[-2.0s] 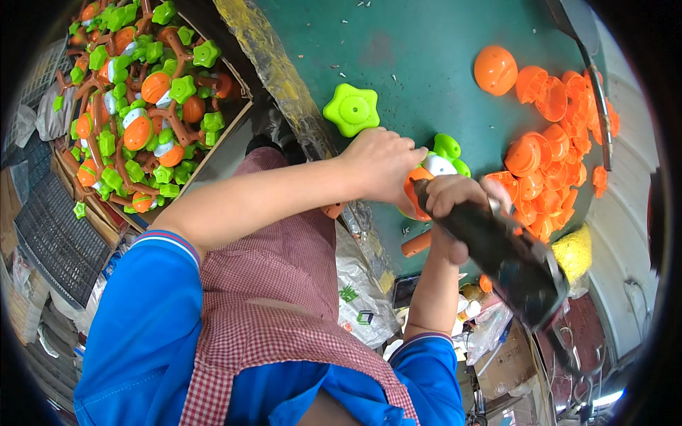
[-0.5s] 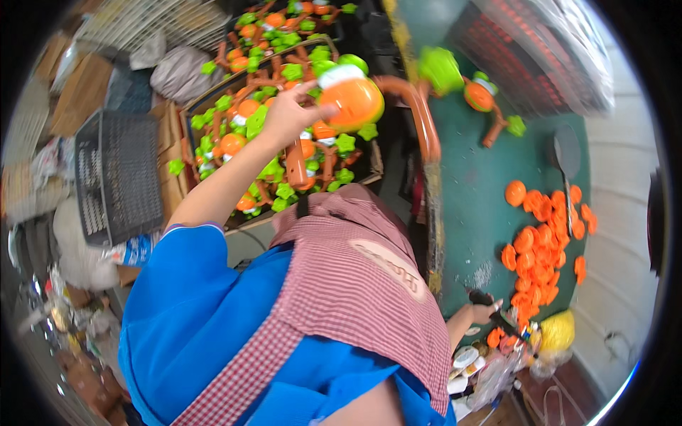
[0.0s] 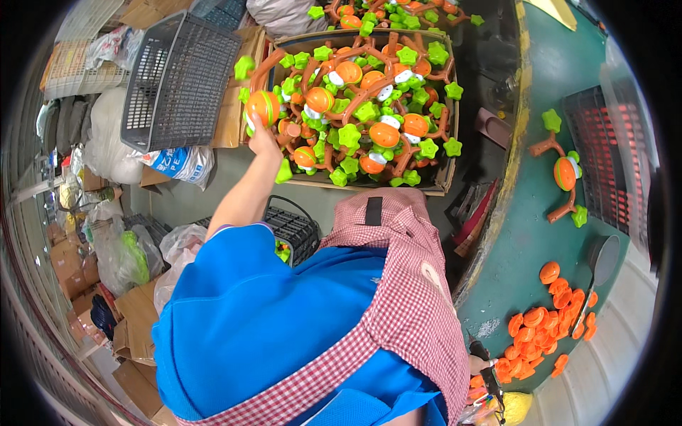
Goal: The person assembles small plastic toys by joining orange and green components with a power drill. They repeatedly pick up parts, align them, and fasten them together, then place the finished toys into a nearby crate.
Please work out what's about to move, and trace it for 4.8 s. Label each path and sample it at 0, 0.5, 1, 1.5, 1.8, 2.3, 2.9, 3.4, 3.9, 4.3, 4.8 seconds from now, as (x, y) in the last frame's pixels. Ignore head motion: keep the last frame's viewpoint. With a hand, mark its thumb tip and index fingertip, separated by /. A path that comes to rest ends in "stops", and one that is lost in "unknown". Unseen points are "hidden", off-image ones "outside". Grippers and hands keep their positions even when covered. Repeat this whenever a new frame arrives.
orange and green toy handlebar with brown grips: (263, 106) (295, 95) (303, 95) (303, 95) hidden hidden hidden hidden hidden hidden hidden
orange and green toy handlebar with brown grips: (566, 173) (566, 173) (566, 173) (566, 173) (566, 172) (618, 239) hidden (581, 307) (497, 276) (515, 303) (515, 303)
black corded electric screwdriver: (488, 375) (482, 382) (471, 378) (477, 368) (473, 367) (499, 371) (499, 371) (499, 371) (499, 371) (505, 379) (501, 389)
orange domed plastic shell: hidden hidden hidden hidden hidden hidden hidden (572, 293) (491, 272) (507, 292) (507, 292)
left hand: (252, 114)/(264, 119) (321, 106)/(317, 109) (356, 94)/(350, 93) (521, 146)/(522, 126) (548, 157)/(543, 154) (606, 167)/(609, 181) unknown
right hand: (496, 354)/(491, 354) (491, 356)/(485, 359) (478, 365)/(469, 372) (480, 359)/(474, 362) (477, 357)/(471, 361) (577, 316)/(584, 286) (602, 381)/(622, 337) (533, 348)/(543, 334) (469, 344)/(469, 351) (495, 354)/(497, 361) (475, 355)/(485, 357)

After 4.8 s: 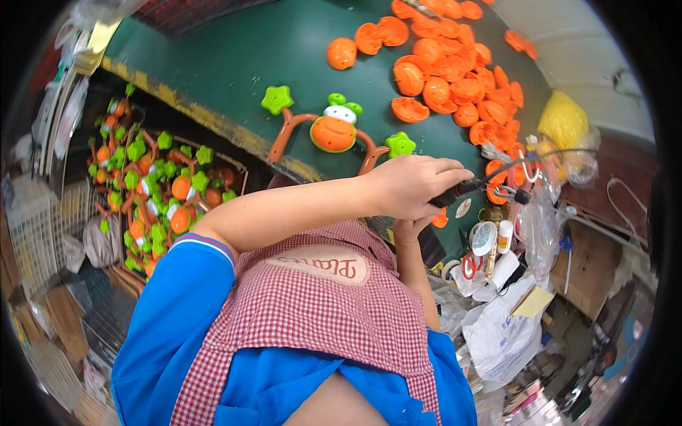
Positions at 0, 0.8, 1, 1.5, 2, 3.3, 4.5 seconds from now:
black corded electric screwdriver: (450, 193) (354, 81) (332, 67) (318, 61) (323, 69) (363, 97) (380, 132)
left hand: (434, 212)/(472, 177) (349, 149)/(327, 111) (348, 154)/(328, 113) (349, 155)/(331, 113) (351, 156)/(332, 113) (345, 159)/(349, 124) (331, 127)/(327, 124)
right hand: (411, 199)/(433, 178) (406, 110)/(416, 82) (382, 103)/(394, 73) (356, 105)/(358, 82) (369, 108)/(368, 77) (392, 144)/(390, 102) (420, 178)/(417, 117)

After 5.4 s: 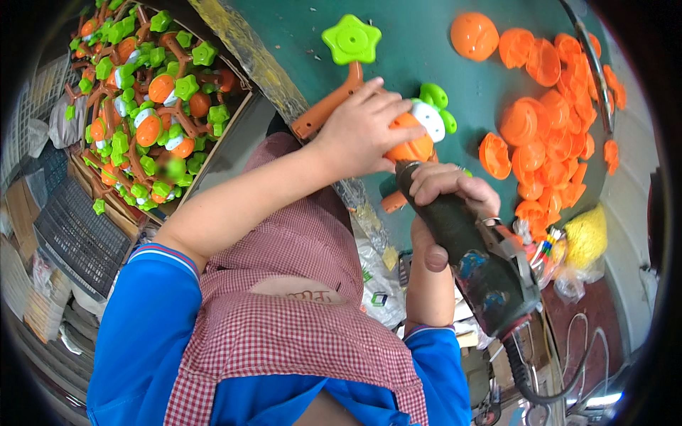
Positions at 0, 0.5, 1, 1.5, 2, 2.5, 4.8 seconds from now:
orange and green toy handlebar with brown grips: (407, 136) (407, 137) (406, 134) (404, 139) (408, 142) (412, 145) (418, 153)
black corded electric screwdriver: (469, 245) (483, 230) (495, 258) (494, 199) (492, 175) (493, 187) (506, 202)
left hand: (394, 159)/(420, 130) (398, 162)/(426, 134) (389, 171)/(409, 147) (392, 164)/(405, 107) (396, 166)/(407, 112) (399, 169)/(410, 114) (400, 174)/(412, 127)
right hand: (429, 291)/(471, 181) (463, 277)/(476, 199) (488, 324)/(552, 201) (458, 218)/(475, 112) (443, 206)/(451, 126) (465, 207)/(481, 117) (470, 219)/(485, 114)

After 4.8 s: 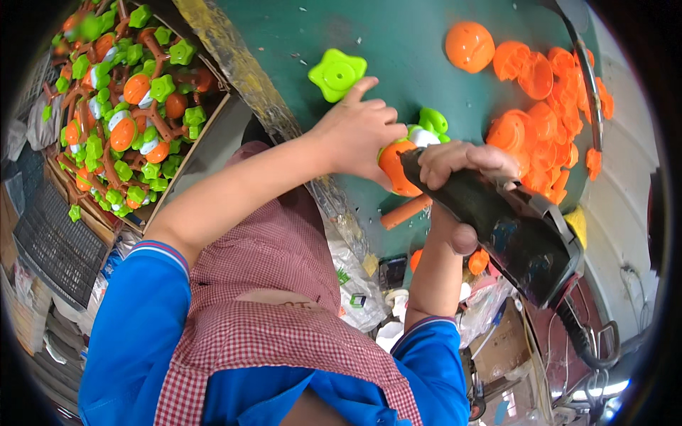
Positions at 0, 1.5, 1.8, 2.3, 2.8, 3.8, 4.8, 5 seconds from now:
black corded electric screwdriver: (496, 224) (501, 280) (515, 267) (515, 250) (522, 297) (505, 359) stops
orange domed plastic shell: (402, 168) (402, 168) (402, 168) (402, 168) (409, 174) (443, 203) (396, 220) (401, 221)
left hand: (384, 185)/(397, 137) (383, 192)/(409, 147) (386, 193)/(410, 146) (388, 190)/(409, 144) (393, 192)/(425, 151) (458, 208)/(460, 194) (388, 223)/(399, 206) (382, 224)/(391, 209)
right hand: (464, 250)/(483, 137) (494, 334)/(541, 266) (506, 327)/(551, 241) (486, 309)/(528, 189) (518, 273)/(515, 254) (434, 230)/(455, 217) (396, 232)/(380, 234) (396, 233)/(377, 232)

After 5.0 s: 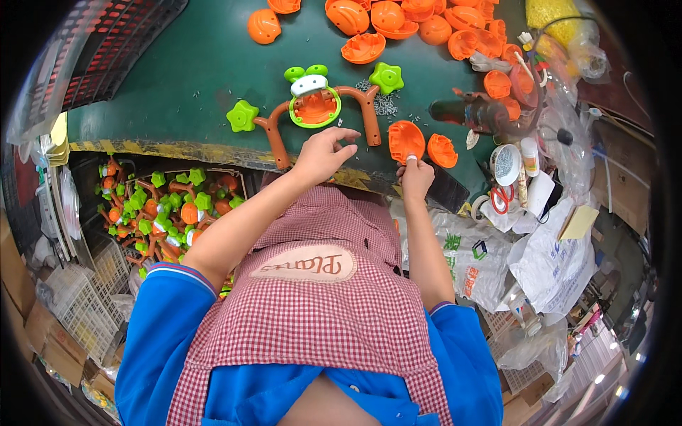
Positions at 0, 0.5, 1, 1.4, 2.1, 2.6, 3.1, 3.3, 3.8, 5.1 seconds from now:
black corded electric screwdriver: (474, 114) (474, 114) (474, 114) (474, 114) (474, 114) (474, 114) (474, 114) (474, 114) (441, 105) (424, 116)
orange domed plastic shell: (406, 142) (396, 141) (395, 147) (400, 143) (399, 140) (399, 142) (385, 127) (362, 129) (317, 144) (332, 139)
left hand: (354, 149)/(356, 136) (385, 125)/(385, 116) (389, 128)/(390, 120) (389, 131)/(392, 115) (390, 121)/(394, 114) (392, 124)/(394, 116) (405, 141)/(375, 98) (365, 112)/(376, 110) (289, 116)/(342, 113) (325, 116)/(342, 120)
right hand: (410, 153)/(398, 166) (398, 151)/(388, 167) (398, 153)/(395, 156) (408, 147)/(409, 140) (407, 144)/(409, 136) (408, 146)/(410, 138) (389, 143)/(396, 127) (463, 155)/(480, 146) (417, 102)/(448, 78) (398, 123)/(422, 85)

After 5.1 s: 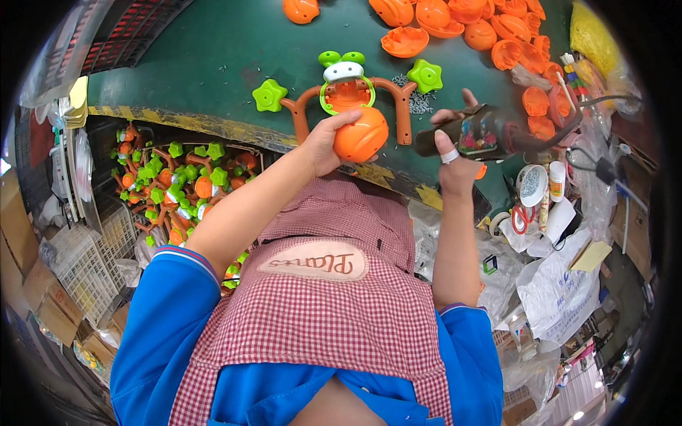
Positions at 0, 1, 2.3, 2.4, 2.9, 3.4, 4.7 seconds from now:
black corded electric screwdriver: (474, 134) (466, 170) (482, 205) (476, 204) (488, 199) (510, 220) (523, 232)
orange domed plastic shell: (360, 134) (353, 144) (357, 145) (359, 147) (367, 147) (378, 145) (364, 136)
left hand: (356, 109)/(374, 116) (344, 120)/(365, 123) (351, 118)/(371, 123) (357, 121)/(373, 125) (369, 124)/(381, 126) (379, 124)/(390, 126) (354, 112)/(381, 113)
right hand: (434, 129)/(464, 93) (490, 209)/(493, 124) (509, 226)/(515, 140) (493, 214)/(502, 130) (493, 196)/(495, 120) (503, 234)/(513, 164) (528, 307)/(567, 189)

